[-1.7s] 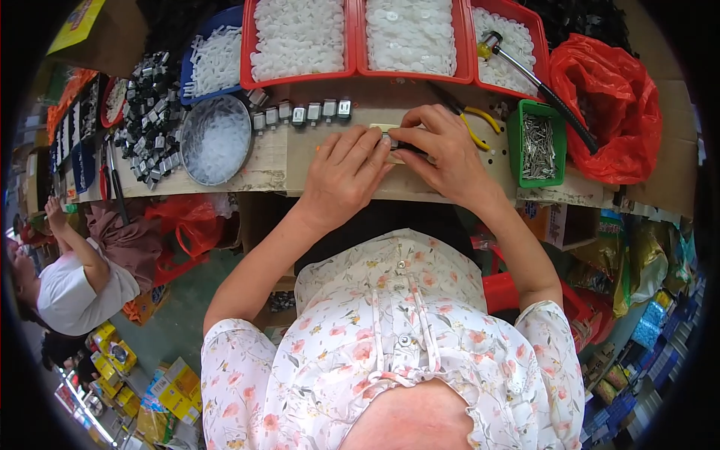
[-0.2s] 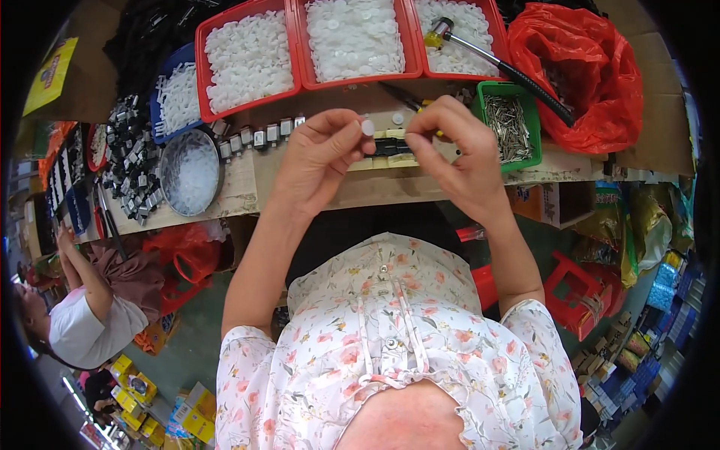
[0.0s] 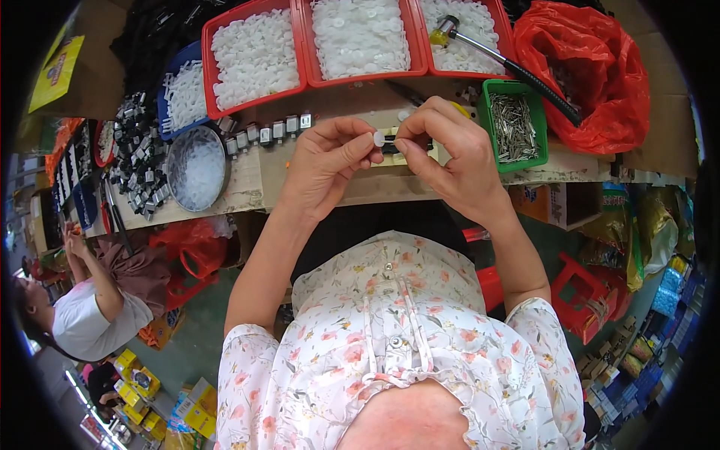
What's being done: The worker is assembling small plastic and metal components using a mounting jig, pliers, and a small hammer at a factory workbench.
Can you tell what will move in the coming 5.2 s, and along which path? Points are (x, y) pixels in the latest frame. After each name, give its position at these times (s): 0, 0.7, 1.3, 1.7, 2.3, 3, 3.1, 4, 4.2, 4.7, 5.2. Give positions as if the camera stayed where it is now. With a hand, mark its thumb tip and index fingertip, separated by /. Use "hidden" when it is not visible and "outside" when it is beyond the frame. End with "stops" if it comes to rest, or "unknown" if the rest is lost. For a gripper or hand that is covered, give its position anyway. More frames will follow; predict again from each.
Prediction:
left hand: (362, 137)/(368, 127) (367, 147)/(368, 136) (381, 165)/(382, 138) (359, 166)/(351, 137) (368, 177)/(372, 150) (373, 178)/(370, 151) (373, 177)/(370, 152) (337, 62)/(338, 54) (333, 62)/(337, 51) (351, 55)/(350, 49) (391, 108)/(395, 104)
right hand: (405, 142)/(411, 137) (398, 146)/(402, 139) (395, 155)/(392, 146) (386, 146)/(384, 139) (385, 148)/(381, 138) (413, 135)/(405, 128) (430, 127)/(425, 119) (501, 109)/(504, 105) (503, 109)/(508, 105) (498, 113)/(498, 107) (419, 118)/(413, 104)

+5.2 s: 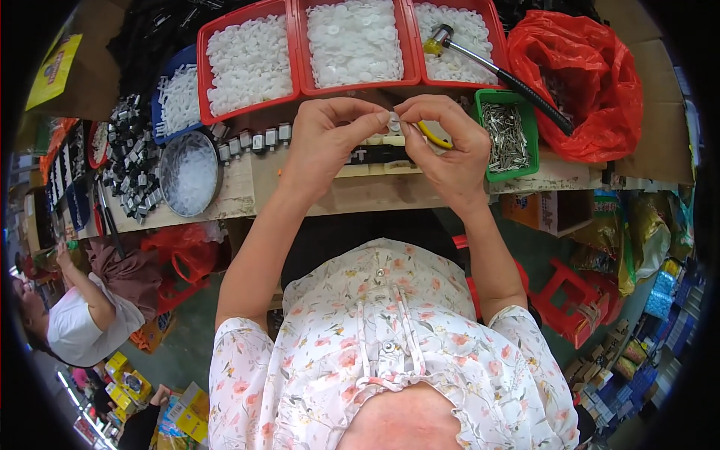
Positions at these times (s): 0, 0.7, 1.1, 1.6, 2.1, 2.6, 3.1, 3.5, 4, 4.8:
small white plastic gear: (394, 119) (383, 129) (375, 134) (354, 153) (364, 154) (364, 154) (368, 155) (368, 155) hidden hidden
thin metal pin: (401, 120) (386, 124) (376, 136) hidden hidden hidden hidden hidden hidden hidden
left hand: (384, 117)/(388, 113) (374, 136)/(376, 127) (366, 138)/(368, 128) (349, 151)/(346, 143) (339, 157)/(337, 151) (329, 165)/(329, 157) (331, 165)/(329, 154) (331, 174)/(334, 153) (414, 73)/(418, 63) (444, 92)/(438, 90)
right hand: (411, 127)/(406, 113) (392, 128)/(390, 119) (384, 144)/(382, 131) (387, 152)/(383, 144) (381, 159)/(380, 151) (383, 156)/(381, 149) (472, 128)/(471, 114) (498, 133)/(500, 126) (492, 134)/(496, 130) (484, 115)/(486, 104)

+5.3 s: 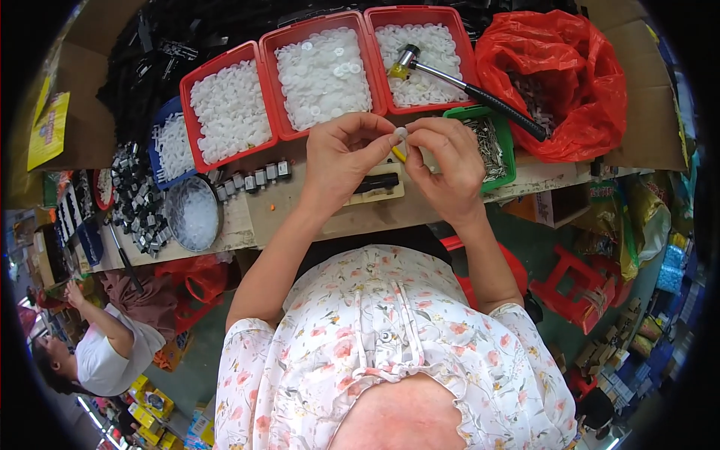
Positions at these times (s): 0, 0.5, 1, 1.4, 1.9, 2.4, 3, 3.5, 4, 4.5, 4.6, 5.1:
small white plastic gear: (401, 134) (394, 146) (379, 163) (366, 180) (354, 181) hidden hidden hidden hidden hidden hidden hidden
thin metal pin: (407, 134) (398, 148) hidden hidden hidden hidden hidden hidden hidden hidden hidden hidden
left hand: (394, 137)/(392, 129) (383, 156)/(383, 142) (383, 177)/(377, 154) (357, 196)/(346, 166) (355, 210)/(354, 189) (373, 182)/(368, 178) (386, 181)/(384, 172) (355, 214)/(358, 195) (353, 213)/(356, 193) (203, 147)/(196, 138) (189, 136)/(183, 128) (178, 133)/(175, 128)
right hand: (414, 145)/(413, 135) (404, 152)/(409, 138) (390, 168)/(390, 160) (379, 183)/(375, 175) (369, 183)/(366, 174) (382, 161)/(375, 149) (391, 163)/(379, 149) (504, 150)/(505, 138) (523, 82)/(536, 82) (549, 86)/(552, 83) (548, 85)/(551, 81) (556, 91)/(556, 84)

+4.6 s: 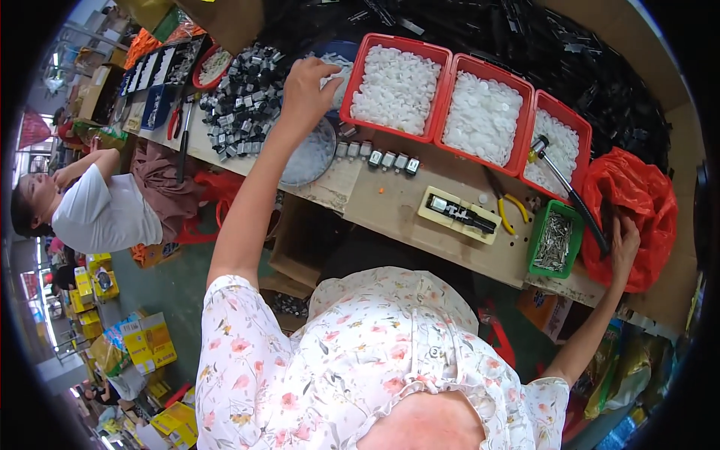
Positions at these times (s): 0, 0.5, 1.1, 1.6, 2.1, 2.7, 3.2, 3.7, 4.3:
white plastic plunger rod: hidden hidden (306, 142) (348, 139) (451, 188) (456, 198) (463, 188) (466, 197) (471, 215)
small gray sleeve piece: hidden (622, 220) (629, 213) (579, 211) (478, 206) (478, 210) (492, 212) (485, 210) (484, 224)
left hand: (340, 82)/(340, 72) (330, 73)/(328, 67) (320, 139)/(320, 134) (337, 142)/(337, 133) (432, 187)/(432, 174) (438, 194)/(438, 183) (447, 194)/(447, 183) (448, 208)/(451, 200) (454, 219)/(459, 205)
right hand: (618, 219)/(621, 216) (622, 226)/(624, 221) (628, 225)/(631, 214) (579, 223)/(579, 207) (487, 218)/(488, 201) (489, 222)/(488, 202) (498, 226)/(501, 209) (488, 224)/(492, 209) (495, 236)/(494, 217)

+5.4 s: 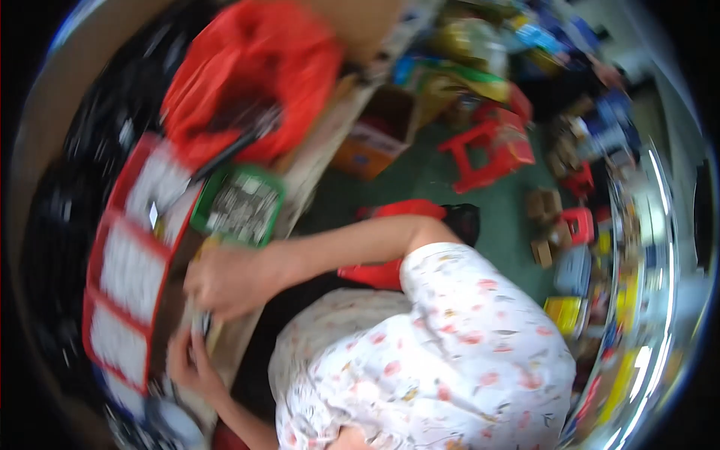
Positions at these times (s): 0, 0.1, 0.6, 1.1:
left hand: (194, 332)/(188, 325) (203, 319)/(187, 307) (213, 321)/(195, 314) (220, 309)/(208, 303)
right hand: (225, 317)/(217, 298) (230, 294)/(222, 276) (234, 278)/(219, 268) (242, 286)/(223, 277)

